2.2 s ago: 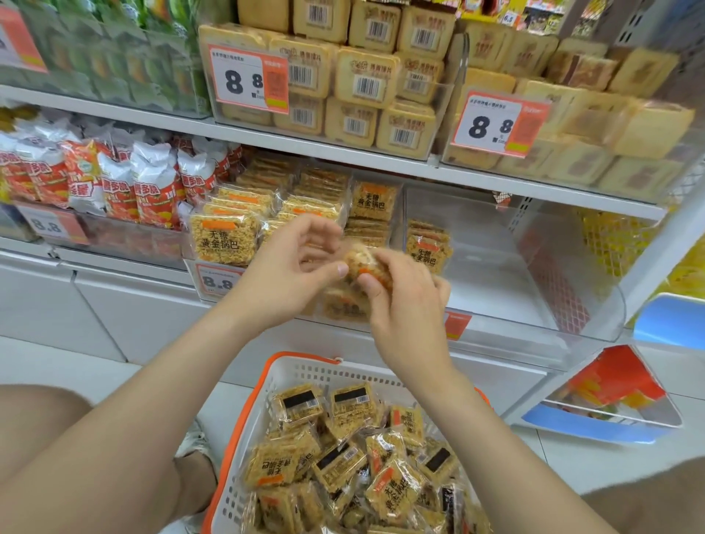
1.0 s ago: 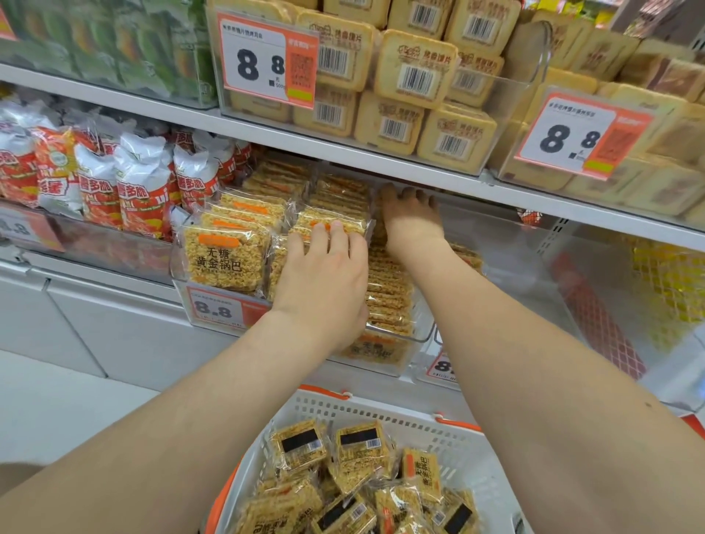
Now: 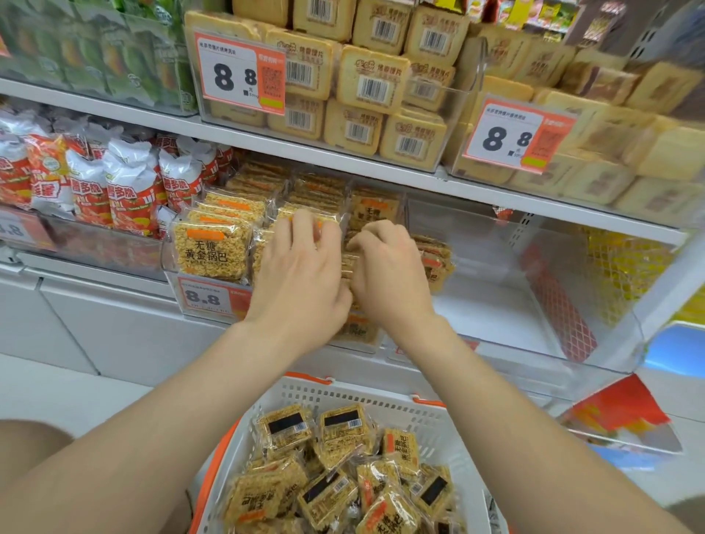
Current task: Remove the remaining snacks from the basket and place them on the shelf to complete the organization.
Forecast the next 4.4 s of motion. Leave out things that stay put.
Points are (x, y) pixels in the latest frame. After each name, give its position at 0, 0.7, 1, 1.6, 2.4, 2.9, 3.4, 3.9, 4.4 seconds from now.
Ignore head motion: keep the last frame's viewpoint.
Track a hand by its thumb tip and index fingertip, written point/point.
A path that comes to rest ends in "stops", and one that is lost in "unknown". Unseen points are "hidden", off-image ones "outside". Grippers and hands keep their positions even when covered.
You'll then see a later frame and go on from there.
clear-wrapped rice cracker pack: (343, 423) (344, 423) (340, 421) (325, 414) (352, 305) (370, 218) (365, 212) (357, 210) (362, 200)
left hand: (337, 281)/(328, 253) (333, 408)/(333, 403) (330, 408)/(332, 406) (291, 419)/(336, 370) (337, 299)/(353, 273) (345, 245)/(337, 206) (343, 264)/(328, 206) (343, 272)/(323, 214) (342, 272)/(324, 207)
right hand: (370, 261)/(358, 253) (372, 454)/(346, 419) (358, 458)/(332, 412) (350, 405)/(328, 385) (372, 294)/(357, 267) (386, 226)/(389, 212) (409, 225)/(388, 191) (384, 213)/(377, 207) (374, 225)/(367, 215)

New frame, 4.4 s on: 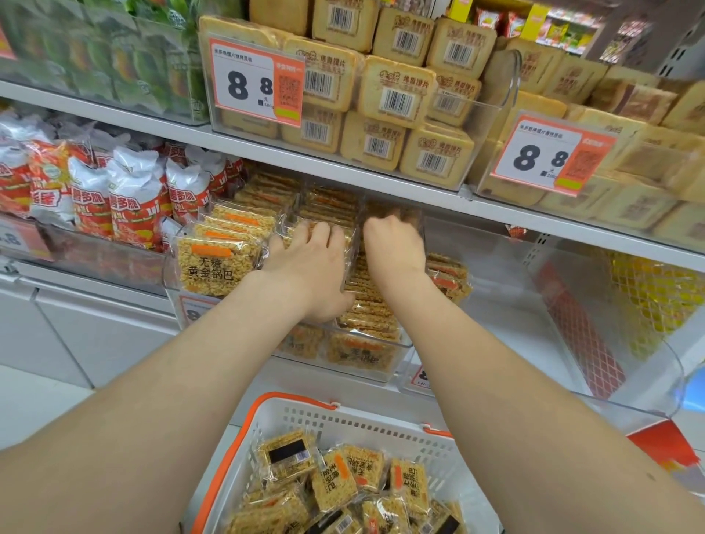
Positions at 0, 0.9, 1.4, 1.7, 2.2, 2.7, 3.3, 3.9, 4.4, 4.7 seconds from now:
clear-wrapped rice cracker pack: (377, 216) (387, 235) (387, 235) (387, 235) (387, 235) (387, 235) hidden hidden hidden hidden
clear-wrapped rice cracker pack: (258, 524) (258, 524) outside (249, 523) (312, 394) (353, 304) (388, 230) (382, 232) (384, 229) (387, 235)
left hand: (354, 293)/(337, 223) (301, 402)/(290, 387) (305, 424)/(315, 410) (289, 417)/(316, 408) (307, 405)/(317, 337) (334, 282)/(345, 259) (358, 274)/(339, 218) (349, 297)/(336, 250) stops
right hand: (389, 243)/(381, 232) (338, 402)/(335, 411) (270, 533)/(258, 514) (264, 527)/(256, 501) (316, 399)/(338, 378) (395, 286)/(408, 239) (413, 242)/(414, 225) (420, 244)/(408, 229) (393, 255)/(387, 229) (389, 282)/(381, 230)

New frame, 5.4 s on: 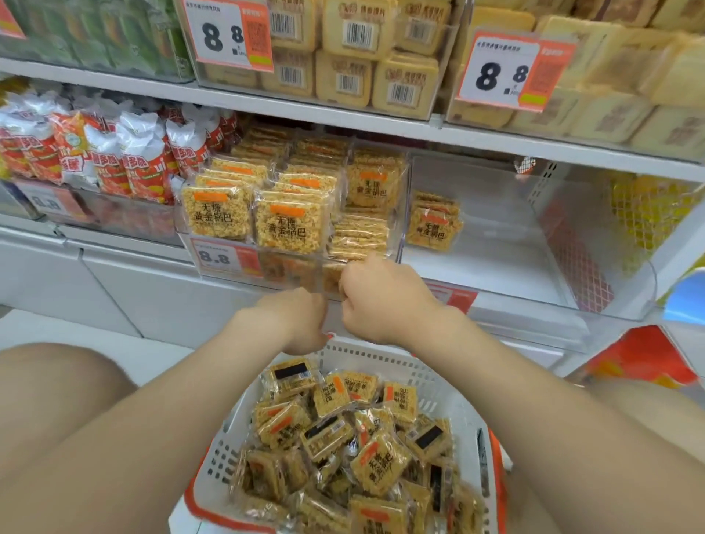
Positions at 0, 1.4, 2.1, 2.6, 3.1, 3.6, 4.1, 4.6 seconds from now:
clear-wrapped rice cracker pack: (291, 374) (353, 345) (351, 269) (368, 181) (369, 179) (363, 196) (355, 190) (350, 196)
left hand: (323, 337)/(308, 332) (349, 326)/(367, 342) (334, 202)/(341, 239) (343, 146)/(336, 173) (344, 214)/(330, 175) (343, 214)/(338, 161) (342, 213)/(335, 160) (344, 216)/(333, 172)
right hand: (353, 295)/(365, 302) (390, 320)/(367, 312) (373, 253)/(368, 235) (400, 191)/(391, 165) (411, 180)/(390, 149) (384, 189)/(383, 183) (377, 186)/(375, 171) (371, 200)/(365, 186)

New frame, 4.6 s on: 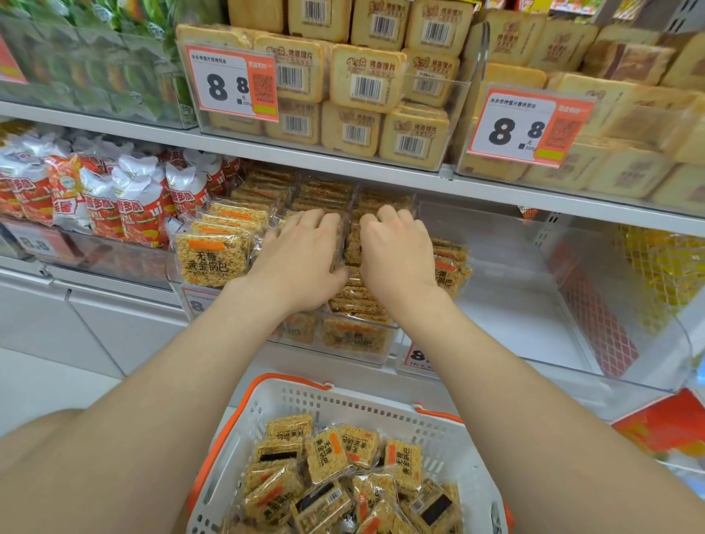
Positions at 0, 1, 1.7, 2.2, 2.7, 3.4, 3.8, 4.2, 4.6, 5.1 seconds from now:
clear-wrapped rice cracker pack: (355, 242) (376, 244) (376, 244) (376, 244) (376, 244) hidden hidden hidden hidden hidden
clear-wrapped rice cracker pack: (326, 454) hidden hidden (365, 406) (372, 292) (372, 264) (370, 236) (359, 250) (358, 250) (375, 251)
left hand: (348, 266)/(337, 219) (320, 467)/(344, 449) (330, 435)/(336, 446) (356, 362)/(368, 385) (340, 249)/(358, 270) (342, 211)/(361, 245) (330, 277)/(323, 239) (328, 282)/(322, 237) (330, 285)/(325, 235) (338, 304)/(344, 301)
right hand: (376, 248)/(371, 233) (384, 424)/(380, 423) (390, 404)/(385, 412) (374, 406)/(391, 412) (396, 281)/(403, 270) (394, 253)/(388, 249) (401, 233)/(380, 201) (389, 242)/(366, 226) (369, 247)/(376, 228) (386, 303)/(376, 312)

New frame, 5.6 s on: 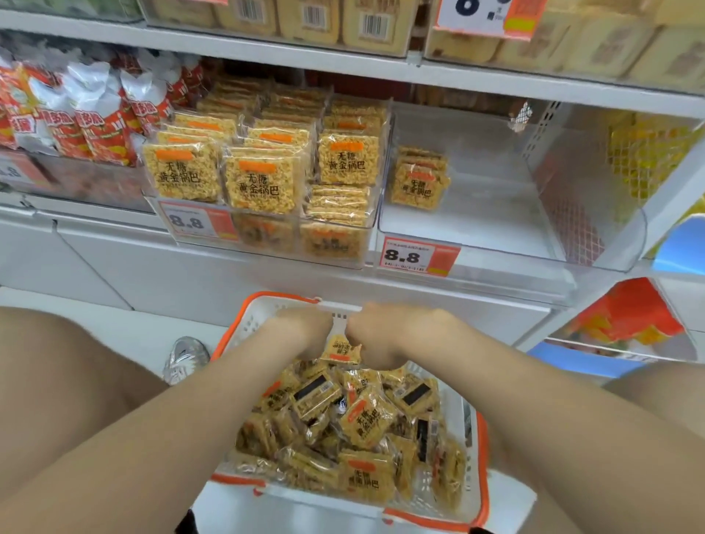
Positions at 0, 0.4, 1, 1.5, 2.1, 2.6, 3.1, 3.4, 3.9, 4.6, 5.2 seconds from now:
clear-wrapped rice cracker pack: (275, 389) (294, 372) (328, 342) (364, 265) (399, 218) (439, 197) (417, 193) stops
left hand: (306, 342)/(307, 350) (282, 371)/(298, 365) (334, 311)/(340, 312) (351, 194)/(368, 199) (372, 143)/(392, 174) (399, 175)/(411, 161) (392, 185)/(397, 181) (399, 181)/(399, 182) (392, 188)/(399, 181) (333, 397)/(333, 405) (296, 459)/(329, 447)
right hand: (370, 344)/(369, 349) (361, 333)/(351, 339) (379, 299)/(375, 306) (362, 266)/(378, 249) (400, 217)/(405, 205) (439, 193)/(450, 177) (413, 192)/(466, 155) (409, 189)/(430, 185) (441, 177)/(445, 172) (373, 368)/(376, 369) (384, 419)/(378, 421)

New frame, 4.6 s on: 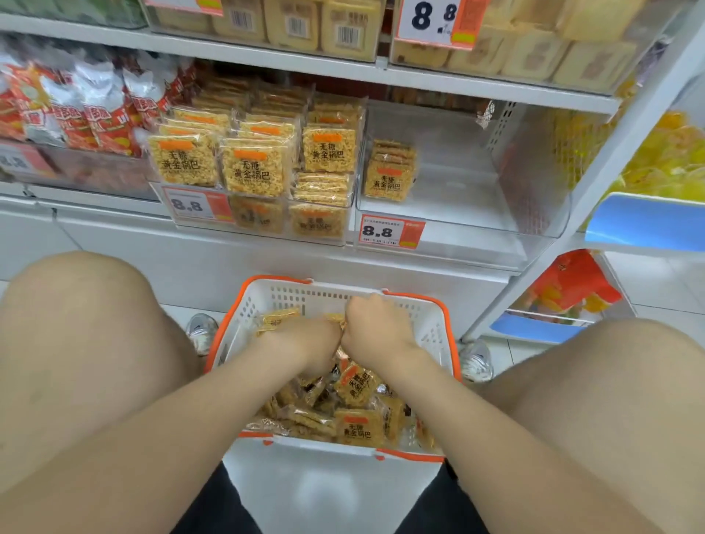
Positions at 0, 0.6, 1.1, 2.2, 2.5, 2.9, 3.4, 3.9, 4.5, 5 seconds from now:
clear-wrapped rice cracker pack: (310, 362) (312, 363) (342, 338) (322, 128) (317, 141) (325, 146) (315, 158) (313, 158) (326, 155) (326, 155)
left hand: (320, 352)/(320, 357) (289, 411)/(318, 402) (318, 321)/(330, 306) (267, 161)/(267, 133) (279, 191)/(273, 142) (282, 187)/(273, 126) (291, 179)/(279, 135) (299, 183)/(268, 137) (294, 177)/(291, 144) (284, 331)/(282, 336)
right hand: (353, 324)/(356, 324) (364, 370)/(359, 372) (370, 337)/(364, 304) (338, 122)/(340, 96) (349, 137)/(323, 95) (346, 131)/(305, 109) (336, 137)/(304, 118) (330, 154)/(316, 119) (335, 164)/(328, 163) (344, 347)/(330, 351)

